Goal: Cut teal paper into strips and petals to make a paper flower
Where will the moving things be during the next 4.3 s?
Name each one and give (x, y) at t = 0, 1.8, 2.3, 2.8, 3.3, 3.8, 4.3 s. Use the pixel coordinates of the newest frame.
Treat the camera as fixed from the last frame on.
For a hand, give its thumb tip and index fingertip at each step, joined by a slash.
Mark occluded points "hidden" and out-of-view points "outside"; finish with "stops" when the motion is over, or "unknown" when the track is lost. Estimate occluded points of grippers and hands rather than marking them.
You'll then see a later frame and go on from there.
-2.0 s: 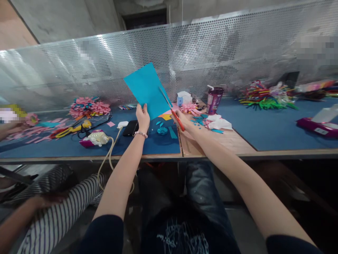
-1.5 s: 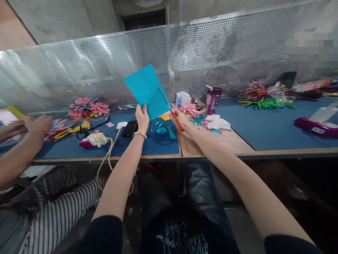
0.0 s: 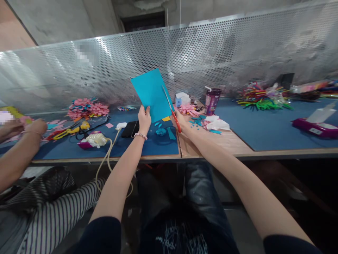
teal paper sheet: (152, 95) (155, 97) (154, 97) (157, 97) (157, 103) (153, 103) (154, 104)

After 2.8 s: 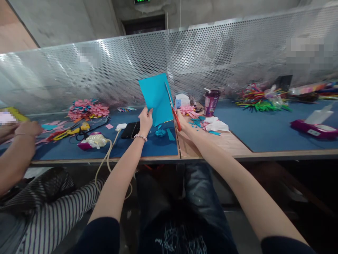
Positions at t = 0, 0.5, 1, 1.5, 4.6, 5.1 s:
teal paper sheet: (157, 98) (156, 104) (153, 105) (154, 106) (158, 109) (150, 115)
left hand: (153, 109)/(153, 111) (149, 106)/(151, 107) (147, 105)/(146, 112) (147, 106)/(148, 109) (151, 107)/(151, 108) unknown
right hand: (169, 114)/(175, 115) (172, 119)/(174, 116) stops

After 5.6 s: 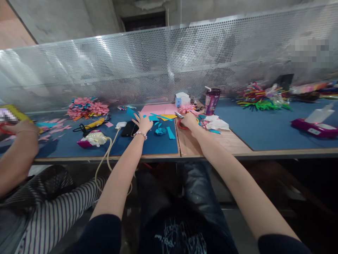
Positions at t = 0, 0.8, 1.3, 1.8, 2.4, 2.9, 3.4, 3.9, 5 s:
teal paper strip: (162, 117) (162, 117) (162, 117) (170, 116) (163, 110) (159, 112) (160, 111) (165, 109) (163, 114)
left hand: (151, 122)/(148, 119) (150, 124)/(146, 121) (152, 124)/(148, 121) (155, 121)/(152, 114) (163, 115)/(165, 114) (161, 111)/(164, 110) (160, 111)/(163, 112) (167, 116)/(169, 118) (162, 114)/(162, 117)
right hand: (180, 119)/(183, 117) (175, 124)/(171, 123) (172, 122)/(173, 120) (172, 119)/(173, 119) (170, 113)/(169, 113) (162, 119)/(164, 120) (163, 119)/(165, 118) (166, 115)/(169, 111) (167, 115)/(165, 115)

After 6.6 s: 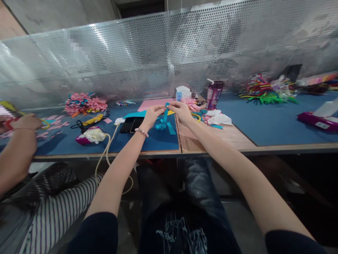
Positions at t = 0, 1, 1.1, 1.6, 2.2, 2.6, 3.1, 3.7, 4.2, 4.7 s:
teal paper strip: (165, 114) (166, 115) (166, 115) (166, 115) (166, 115) (166, 115) (169, 110) (174, 108) stops
left hand: (166, 109)/(167, 108) (167, 109)/(169, 108) (167, 109)/(169, 108) (168, 109)/(169, 108) (167, 109)/(168, 108) (167, 109)/(168, 108) (170, 114)/(171, 113) (172, 119)/(173, 115) (171, 118)/(172, 112) (171, 120)/(174, 113)
right hand: (167, 107)/(168, 106) (167, 105)/(168, 106) (167, 105)/(168, 107) (167, 105)/(167, 106) (168, 106)/(166, 103) (168, 105)/(166, 103) (171, 102)/(171, 103) (179, 98)/(177, 100) stops

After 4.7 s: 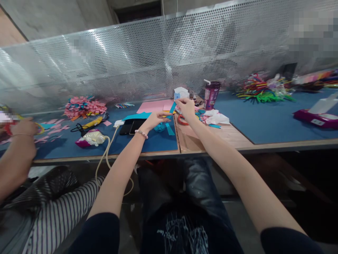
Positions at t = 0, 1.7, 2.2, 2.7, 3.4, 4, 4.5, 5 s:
red and yellow scissors: (183, 119) (183, 115) (182, 107) (169, 109) (161, 116) stops
teal paper strip: (173, 108) (158, 106) (155, 103) (149, 101) (136, 109) stops
left hand: (170, 121)/(172, 113) (162, 107)/(168, 104) (142, 100)/(159, 96) (136, 101)/(148, 95) (134, 102)/(136, 97) stops
right hand: (176, 100)/(175, 101) (182, 117)/(186, 113) (181, 109)/(184, 109) (169, 115)/(172, 114) (163, 126)/(171, 121) stops

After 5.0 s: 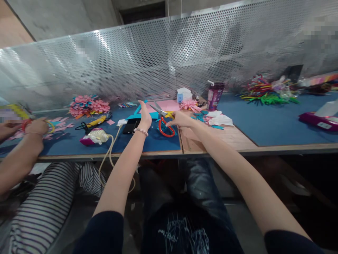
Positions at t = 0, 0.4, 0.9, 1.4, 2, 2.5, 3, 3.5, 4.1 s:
red and yellow scissors: (165, 116) (165, 116) (165, 114) (166, 114) (177, 108) (173, 109) (176, 108) (172, 108) (179, 102)
teal paper strip: (138, 109) (139, 108) (143, 107) (142, 106) (150, 103) (157, 102) (162, 106) (162, 112) (169, 113)
left hand: (138, 102)/(141, 99) (141, 101)/(142, 98) (148, 101)/(147, 96) (149, 102)/(147, 96) (157, 104)/(155, 100) (166, 109)/(165, 104) (160, 105)/(161, 106) (157, 106)/(157, 105) (163, 114)/(163, 115)
right hand: (166, 126)/(174, 121) (166, 126)/(174, 121) (166, 127)/(170, 119) (168, 123)/(171, 118) (171, 112)/(174, 111) (166, 113)/(169, 110) (169, 113)/(173, 108) (170, 117)/(172, 111) (177, 110)/(180, 106)

